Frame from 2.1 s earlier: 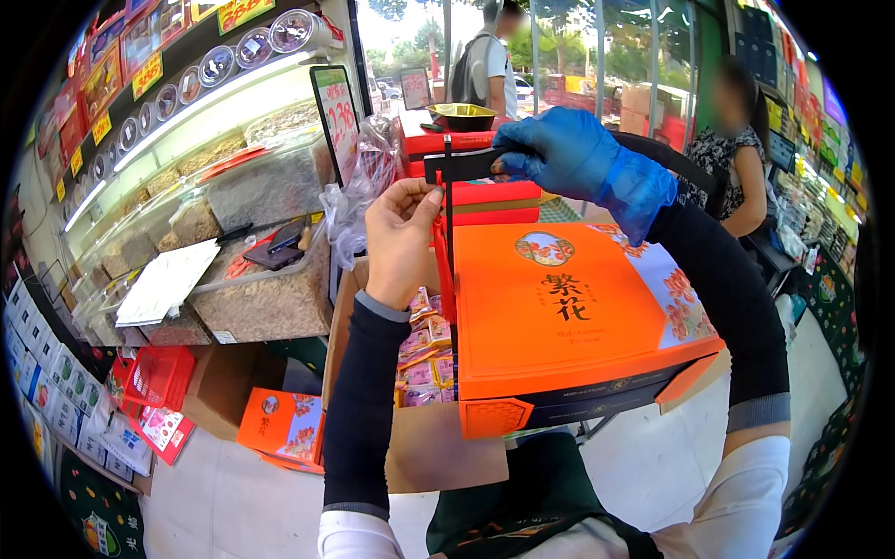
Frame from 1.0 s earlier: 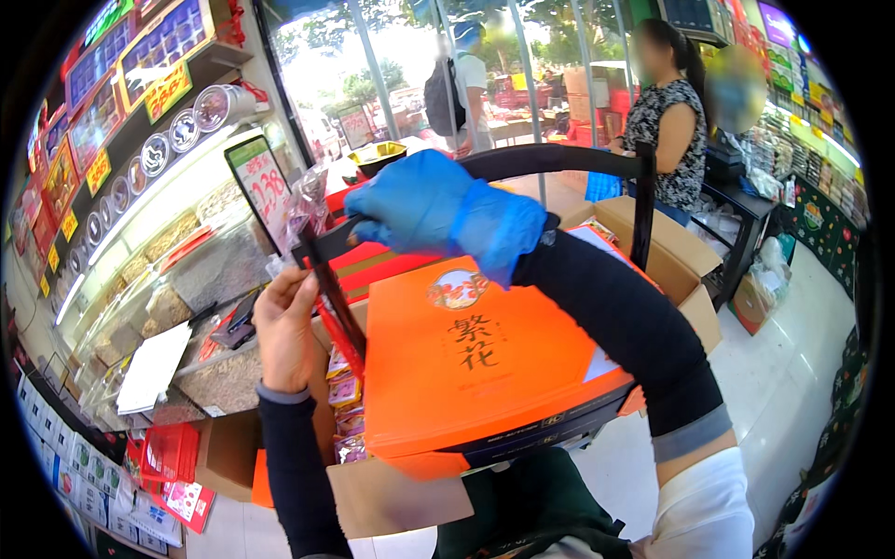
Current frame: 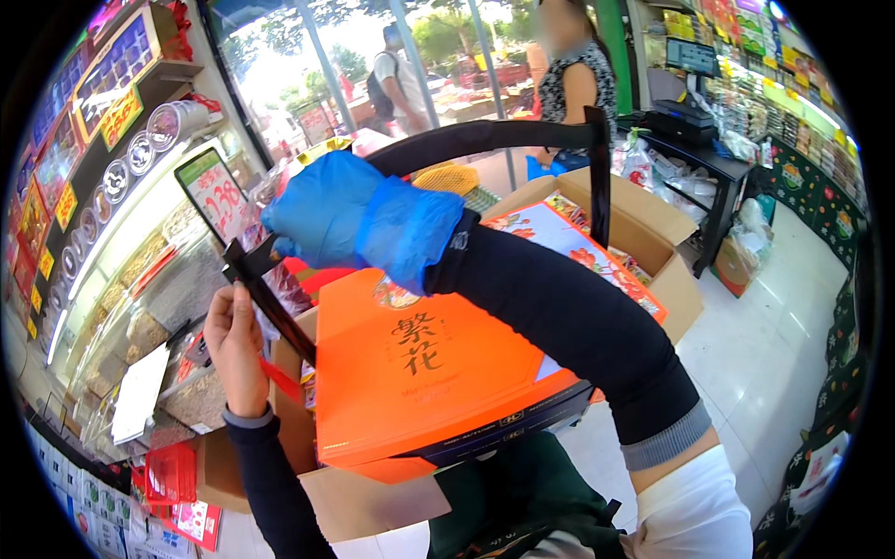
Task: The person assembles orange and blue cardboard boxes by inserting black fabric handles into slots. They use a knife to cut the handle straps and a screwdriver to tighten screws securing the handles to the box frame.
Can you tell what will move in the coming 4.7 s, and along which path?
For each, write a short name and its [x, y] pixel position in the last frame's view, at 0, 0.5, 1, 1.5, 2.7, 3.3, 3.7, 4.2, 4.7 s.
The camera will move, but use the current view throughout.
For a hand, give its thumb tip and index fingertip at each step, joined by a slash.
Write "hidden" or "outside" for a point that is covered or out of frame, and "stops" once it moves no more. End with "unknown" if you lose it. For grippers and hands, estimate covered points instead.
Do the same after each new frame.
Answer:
orange gift box with black handle: [468, 349] [469, 350] [471, 350] [472, 344] [482, 331] [477, 336] [472, 341] [386, 441] [267, 555]
left hand: [236, 290]/[245, 294] [241, 288]/[251, 317] [243, 292]/[255, 316] [242, 291]/[257, 311] [232, 284]/[244, 282] [265, 294]/[265, 297] [302, 483]/[286, 476] outside outside
right hand: [298, 242]/[305, 232] [303, 242]/[309, 231] [300, 240]/[308, 231] [359, 200]/[343, 154] [602, 128]/[592, 145] [612, 100]/[615, 72] [489, 122]/[461, 87] unknown

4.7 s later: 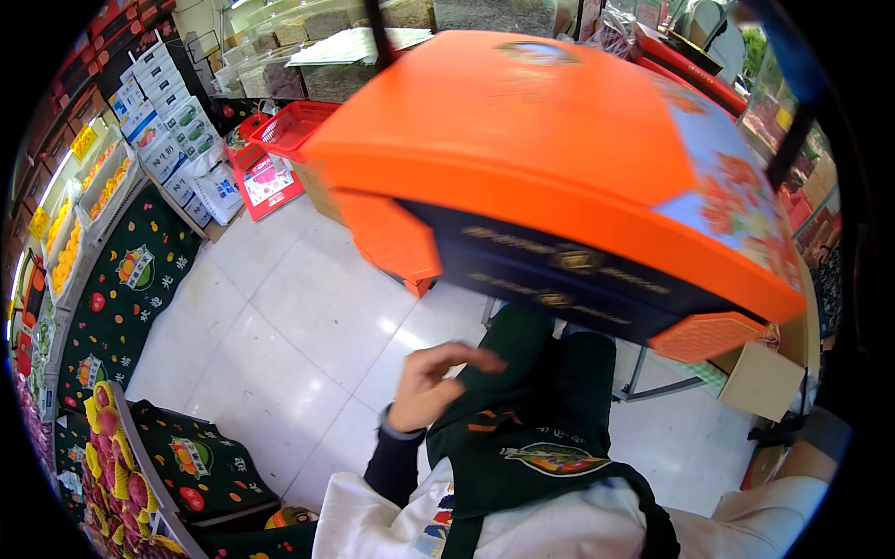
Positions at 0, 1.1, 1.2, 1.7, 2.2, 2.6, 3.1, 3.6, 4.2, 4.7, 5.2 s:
orange gift box with black handle: [566, 182] [337, 358] [340, 349] [356, 302] stops
orange floral box lid: [389, 202] [389, 202] [389, 202] [389, 202] [390, 212] [382, 215] [387, 216] [354, 190] [298, 109] [763, 208] [755, 199]
navy upper box tray: [377, 245] [377, 245] [377, 245] [377, 245] [379, 247] [365, 243] [347, 238] [326, 232] [434, 235] [682, 261] [709, 257]
orange and navy box base: [393, 255] [393, 255] [393, 255] [393, 255] [391, 260] [380, 256] [363, 251] [344, 245] [417, 184] [687, 300] [685, 285]
left hand: [463, 382]/[486, 359] [286, 314]/[298, 318] [301, 303]/[311, 309] [336, 273]/[335, 282] [339, 272]/[325, 283] [374, 261]/[383, 264] [372, 256]/[389, 254] [340, 243]/[348, 240] [275, 242]/[285, 216] [703, 316]/[652, 269] [725, 364]/[711, 301]
right hand: outside [392, 343]/[386, 303] [420, 325]/[417, 292] [431, 250]/[446, 240] [448, 219]/[456, 208] [448, 227]/[458, 231] [434, 226]/[439, 225] [402, 184]/[404, 193] [391, 43]/[400, 50] [779, 198]/[773, 193] [768, 208]/[760, 200]

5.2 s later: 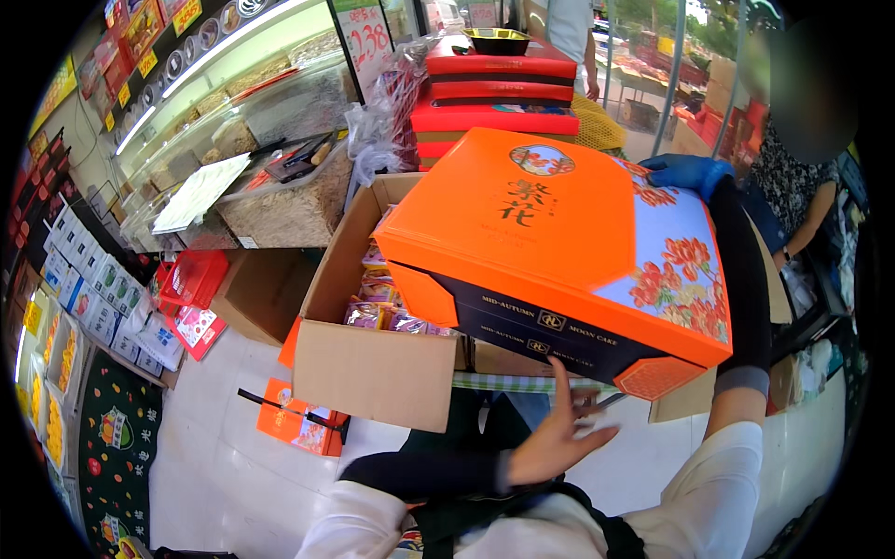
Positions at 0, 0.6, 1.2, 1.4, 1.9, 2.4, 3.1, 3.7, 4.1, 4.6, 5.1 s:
orange floral box lid: [562, 235] [559, 219] [588, 209] [591, 191] [555, 190] [313, 159] [180, 252] [345, 185] [468, 188] [520, 204] [530, 201]
navy upper box tray: [545, 317] [562, 322] [560, 286] [570, 258] [571, 252] [409, 261] [255, 254] [367, 279] [500, 307] [548, 323] [538, 314]
left hand: [611, 428]/[577, 355] [436, 284]/[429, 237] [423, 228]/[421, 204] [370, 146]/[430, 150] [414, 132]/[437, 143] [206, 168]/[241, 126] [129, 318]/[151, 297] [321, 272]/[347, 255] [370, 290]/[336, 253] [409, 308]/[367, 271] [373, 267]/[350, 254]
right hand: [647, 179]/[639, 169] [693, 357]/[711, 336] [738, 311]/[731, 283] [771, 281]/[745, 262] [785, 276]/[750, 253] [754, 304]/[737, 271] [229, 290]/[265, 230] [618, 163]/[565, 174] [709, 180]/[656, 177] [710, 155]/[656, 158] [707, 177]/[654, 177]

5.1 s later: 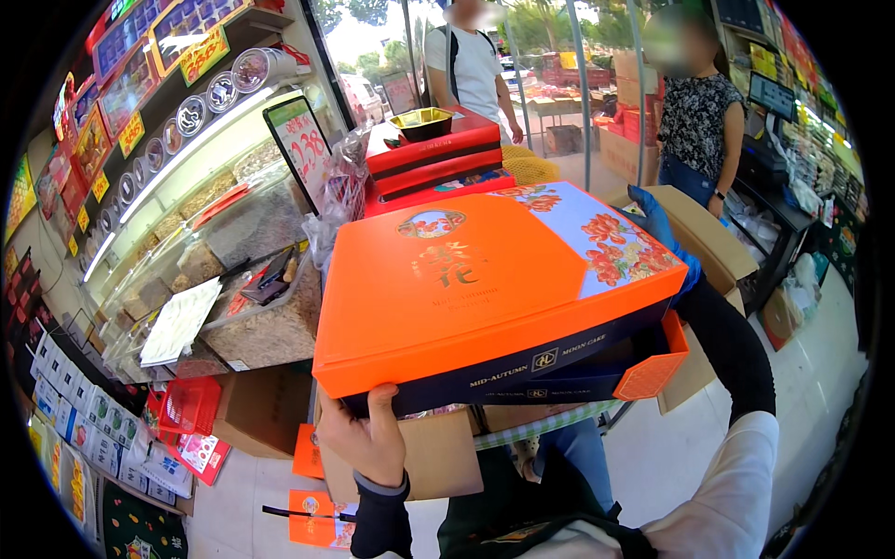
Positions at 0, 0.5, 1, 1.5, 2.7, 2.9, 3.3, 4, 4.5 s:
orange floral box lid: [489, 279] [492, 278] [483, 241] [366, 222] [247, 258] [256, 240] [316, 222] [354, 222] [437, 199]
navy upper box tray: [524, 366] [521, 372] [499, 348] stops
stack of flat red and orange cartons: hidden hidden [489, 335] [489, 335] [445, 205] [464, 243] [485, 252] [538, 297] [538, 297]
bundle of black handle pieces: hidden hidden hidden hidden [466, 305] [467, 304] [467, 302] [468, 300] [526, 281]
left hand: [377, 374]/[350, 367] [376, 389]/[359, 378] [365, 349]/[345, 316] [172, 338]/[190, 300] [186, 402]/[191, 388] [181, 398]/[184, 385] [194, 389]/[206, 361] [218, 381]/[223, 343] [244, 370]/[254, 333]
right hand: [632, 190]/[587, 209] [643, 192]/[602, 183] [649, 180]/[619, 163] [556, 128]/[523, 122] [515, 178]/[514, 137] [509, 223]/[480, 204] [552, 231]/[504, 187] [508, 281]/[491, 273] [520, 165]/[494, 150]

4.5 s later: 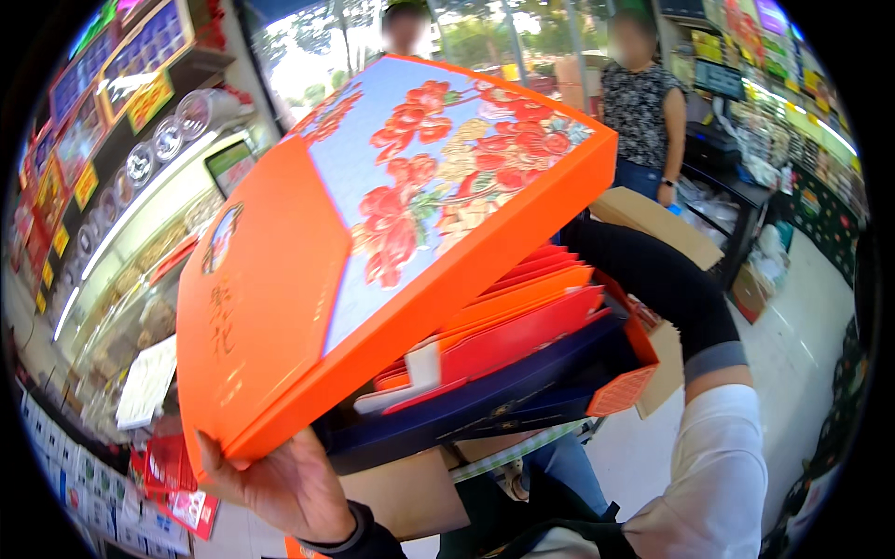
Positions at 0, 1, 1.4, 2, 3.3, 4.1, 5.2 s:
orange floral box lid: [371, 252] [438, 271] [456, 307] [440, 330] [114, 388] [147, 369] [147, 373]
navy upper box tray: [482, 391] [482, 391] [482, 391] [480, 415] [144, 389] [176, 373] [165, 410]
bundle of black handle pieces: [481, 313] [632, 240] [622, 265] [603, 284] [453, 275] [561, 264] [415, 462]
left hand: [205, 447]/[208, 410] [341, 373]/[344, 319] [376, 370]/[396, 330] [254, 385]/[311, 384] [97, 429]/[104, 443] [138, 394]/[145, 416] [381, 454]/[399, 398]
right hand: [457, 200]/[430, 185] [627, 194]/[607, 219] [590, 263]/[576, 260] [578, 301]/[574, 293] [430, 294]/[430, 274] [554, 258]/[552, 269] [435, 465]/[422, 486]

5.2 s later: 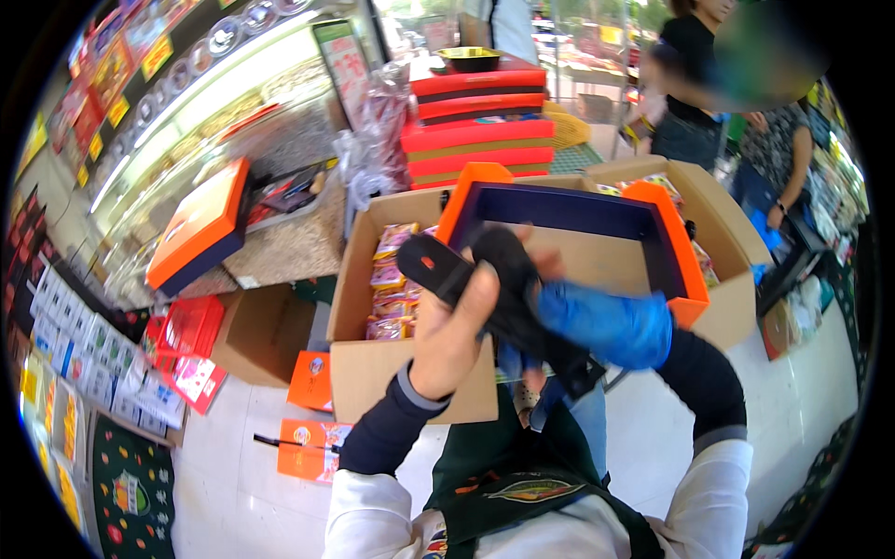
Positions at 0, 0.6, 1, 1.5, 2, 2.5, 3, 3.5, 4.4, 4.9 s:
orange and navy box base: [573, 249] [573, 249] [559, 260] stops
bundle of black handle pieces: [503, 307] [332, 435] [292, 328] [303, 245] [282, 282] [296, 279] [298, 270] [298, 265] [291, 232] hidden
black smartphone: hidden [298, 179] [298, 179] [298, 179] [274, 213] [281, 205] [288, 192] [291, 186] [291, 175] hidden
left hand: [490, 276]/[511, 235] [322, 417]/[325, 401] [311, 291]/[314, 286] [296, 200]/[295, 211] [274, 236]/[274, 241] [290, 243]/[284, 240] [296, 231]/[291, 225] [296, 225]/[289, 214] [277, 179]/[281, 186] [322, 179]/[304, 185]
right hand: [543, 294]/[504, 334] [549, 236]/[532, 194] [520, 185]/[502, 156] [395, 210]/[379, 199] [393, 228]/[376, 218] [367, 220]/[355, 205] [314, 233]/[304, 212] [311, 221]/[310, 203] [407, 219]/[394, 208] [474, 179]/[462, 166]

